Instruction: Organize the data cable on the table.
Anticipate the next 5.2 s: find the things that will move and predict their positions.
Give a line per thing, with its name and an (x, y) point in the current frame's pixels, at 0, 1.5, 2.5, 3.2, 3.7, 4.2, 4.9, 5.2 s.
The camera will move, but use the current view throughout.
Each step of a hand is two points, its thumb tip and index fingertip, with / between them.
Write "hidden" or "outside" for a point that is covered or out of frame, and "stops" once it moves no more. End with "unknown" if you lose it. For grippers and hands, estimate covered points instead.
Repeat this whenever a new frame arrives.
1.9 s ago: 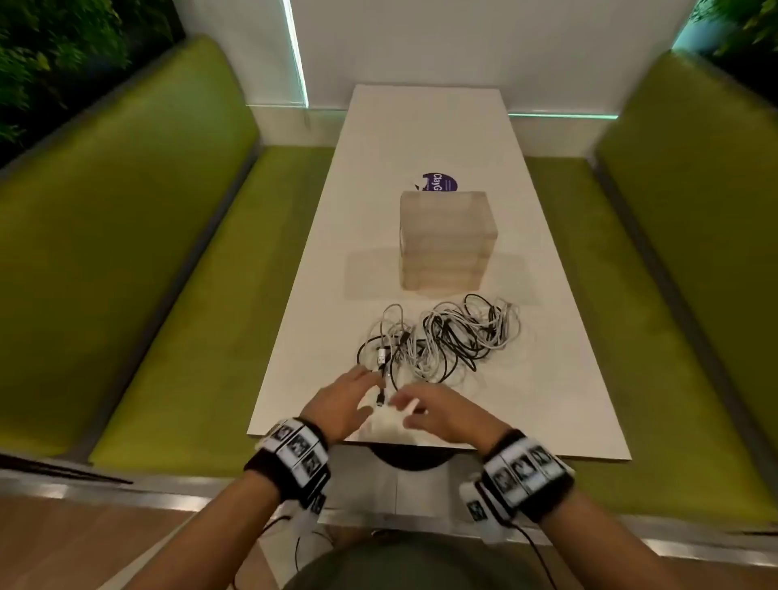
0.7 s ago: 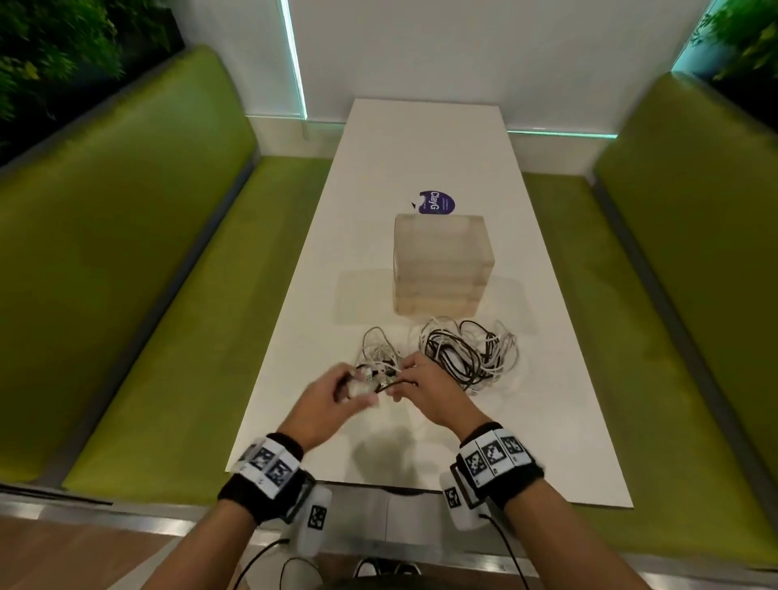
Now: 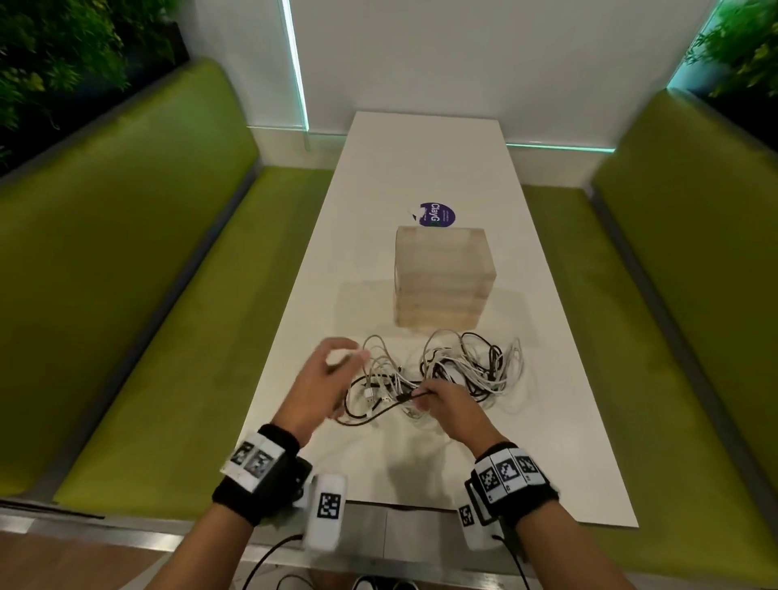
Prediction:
tangle of black and white cables: (438, 371) (441, 374) (445, 376) (440, 374) (428, 386) (445, 385) stops
black data cable bunched with white cables: (371, 408) (389, 397) (387, 389) (362, 385) (341, 377) (377, 452) (369, 509) (374, 481)
left hand: (367, 353)/(361, 357) (408, 426)/(402, 406) (429, 392)/(426, 387) (403, 405)/(393, 375) (352, 383)/(343, 403) (392, 467)/(387, 480) (340, 381)/(348, 361) (342, 384)/(365, 380)
right hand: (425, 396)/(413, 405) (423, 387)/(403, 390) (429, 407)/(413, 401) (420, 386)/(406, 382) (438, 382)/(431, 356) (428, 428)/(414, 393) (404, 529)/(406, 545) (402, 549)/(383, 523)

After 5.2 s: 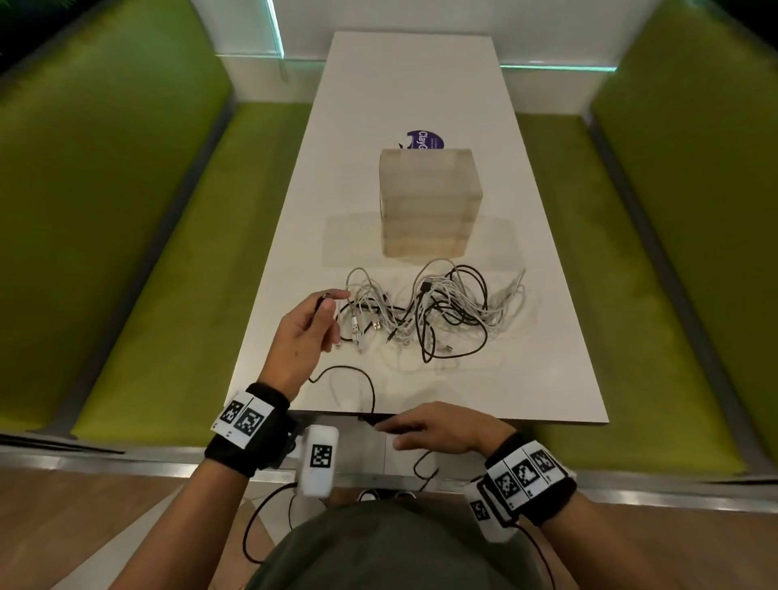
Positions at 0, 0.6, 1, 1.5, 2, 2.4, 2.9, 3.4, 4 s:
tangle of black and white cables: (432, 309) (432, 309) (432, 309) (429, 302) (444, 294) (451, 293) (428, 301) (437, 291) (430, 300)
black data cable bunched with white cables: (365, 389) (323, 377) (286, 385) (295, 377) (329, 359) (349, 347) (278, 308) (364, 309) (284, 314)
left hand: (328, 298)/(350, 294) (332, 298)/(346, 312) (291, 314)/(307, 320) (304, 321)/(321, 313) (328, 304)/(340, 298) (345, 289)/(360, 285) (210, 239)/(227, 242) (390, 303)/(387, 314) (273, 243)/(286, 260)
right hand: (393, 445)/(376, 428) (402, 333)/(392, 333) (358, 342)/(341, 337) (380, 341)/(365, 338) (352, 299)/(355, 297) (347, 296)/(351, 310) (399, 304)/(407, 319) (384, 290)/(386, 306) (416, 300)/(414, 309)

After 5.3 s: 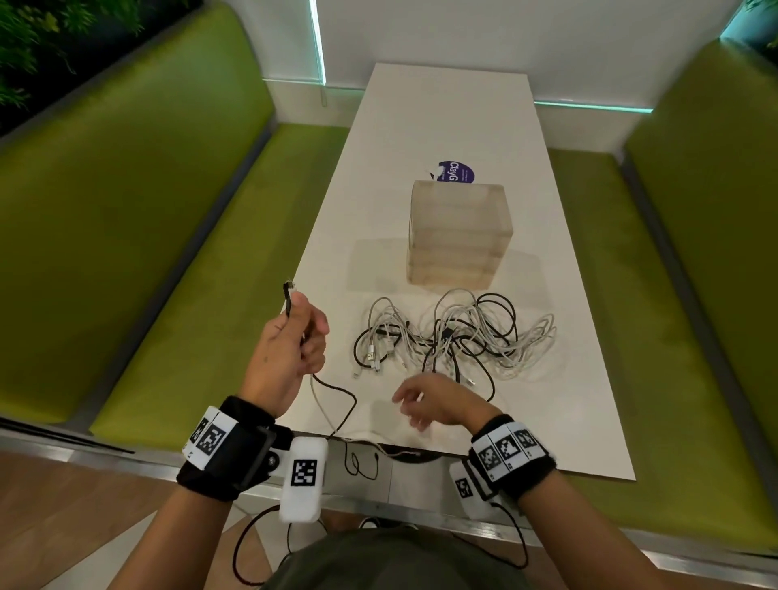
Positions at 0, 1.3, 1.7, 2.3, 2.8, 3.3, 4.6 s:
tangle of black and white cables: (452, 337) (457, 341) (476, 328) (449, 332) (463, 334) stops
black data cable bunched with white cables: (316, 378) (373, 326) (360, 319) (290, 305) (382, 317) (387, 300) (394, 298)
left hand: (300, 292)/(323, 331) (397, 305)/(408, 307) (364, 279)/(381, 287) (258, 248)/(275, 253) (420, 321)/(415, 326) (405, 302)/(402, 313) (410, 301)/(410, 313)
right hand: (406, 407)/(396, 403) (395, 282)/(396, 294) (367, 330)/(363, 298) (419, 323)/(414, 307) (421, 315)/(414, 311) (420, 316)/(427, 319) (420, 316)/(429, 311)

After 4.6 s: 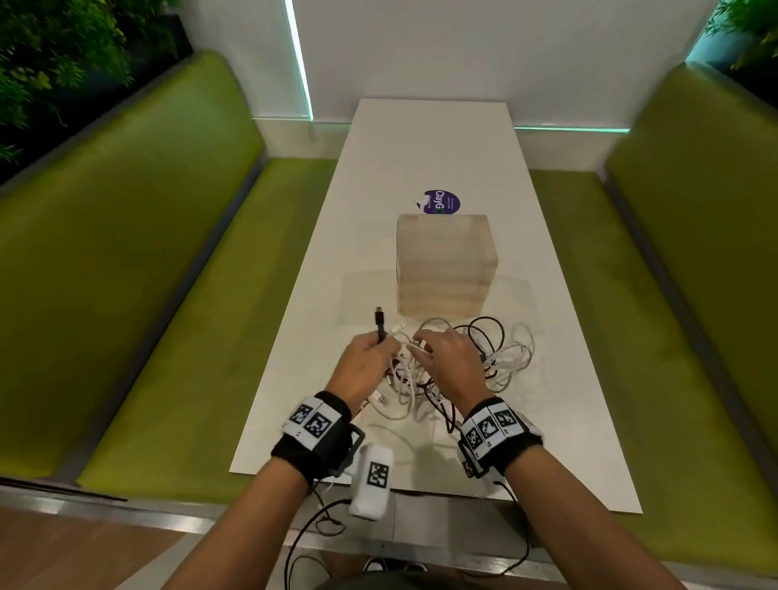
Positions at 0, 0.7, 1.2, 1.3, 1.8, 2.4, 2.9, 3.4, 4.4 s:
tangle of black and white cables: (456, 362) (434, 362) (448, 360) (447, 360) (429, 363) (428, 371) (430, 377) (440, 388) (437, 380)
black data cable bunched with white cables: (381, 338) (298, 331) (396, 345) (373, 334) (325, 341) (315, 346) (327, 358) (360, 383) (294, 396)
left hand: (397, 340)/(397, 353) (315, 314)/(313, 326) (414, 350)/(411, 364) (390, 333)/(381, 349) (343, 337)/(336, 351) (333, 335)/(328, 348) (344, 343)/(334, 360) (386, 397)/(366, 407) (297, 337)/(307, 356)
right hand: (410, 351)/(419, 345) (445, 357)/(432, 348) (416, 349)/(415, 351) (418, 352)/(423, 349) (403, 381)/(406, 353) (429, 373)/(415, 354) (471, 380)/(419, 350) (384, 396)/(375, 365) (378, 467)/(349, 460)

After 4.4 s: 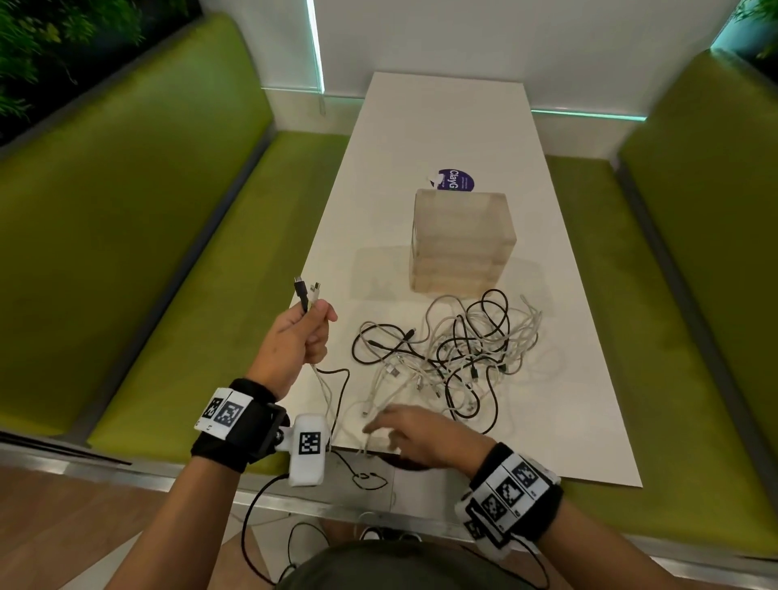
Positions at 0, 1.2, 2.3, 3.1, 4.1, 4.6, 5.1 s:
tangle of black and white cables: (452, 350) (452, 350) (470, 344) (462, 342) (462, 338) stops
black data cable bunched with white cables: (316, 359) (377, 367) (356, 344) (311, 316) (369, 329) (394, 332) (404, 335)
left hand: (320, 302)/(330, 321) (397, 346)/(407, 342) (379, 326)/(386, 334) (279, 254)/(301, 271) (386, 303)/(377, 327) (423, 329)/(405, 347) (427, 326)/(421, 346)
right hand: (392, 432)/(363, 425) (403, 391)/(428, 407) (443, 330)/(441, 355) (449, 338)/(445, 351) (443, 341)/(445, 346) (438, 339)/(431, 350) (433, 345)/(423, 349)

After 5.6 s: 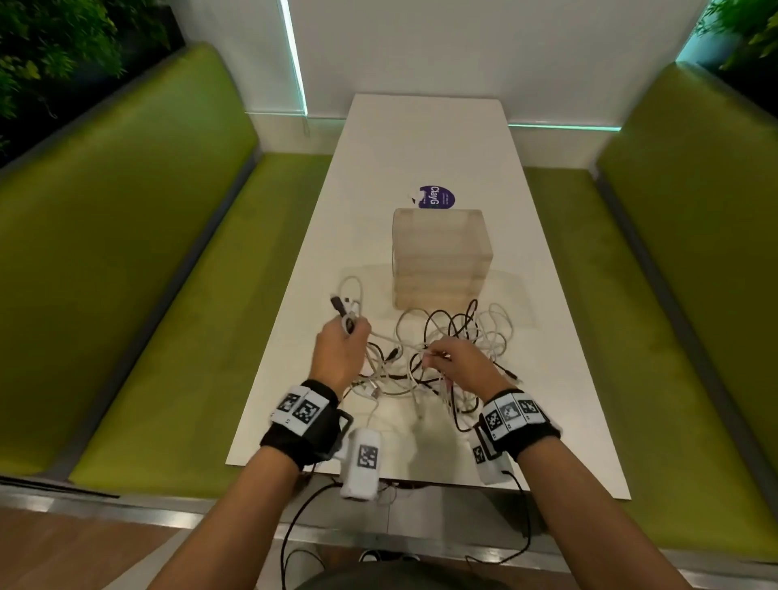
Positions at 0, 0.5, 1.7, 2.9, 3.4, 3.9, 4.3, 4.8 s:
tangle of black and white cables: (444, 355) (438, 355) (452, 353) (442, 362) (443, 352) (436, 368) (437, 365) (422, 360)
black data cable bunched with white cables: (348, 331) (295, 344) (351, 383) (301, 395) (325, 379) (364, 367) (349, 358) (283, 342)
left hand: (362, 317)/(355, 337) (304, 310)/(298, 328) (371, 348)/(370, 352) (300, 317)/(310, 337) (335, 326)/(345, 336) (373, 323)/(392, 316) (352, 312)/(364, 319) (267, 279)/(277, 285)
right hand: (423, 360)/(425, 367) (433, 357)/(429, 357) (381, 393)/(375, 393) (403, 426)/(408, 423) (413, 385)/(397, 385) (381, 317)/(386, 309) (394, 352)/(385, 327) (434, 337)/(436, 357)

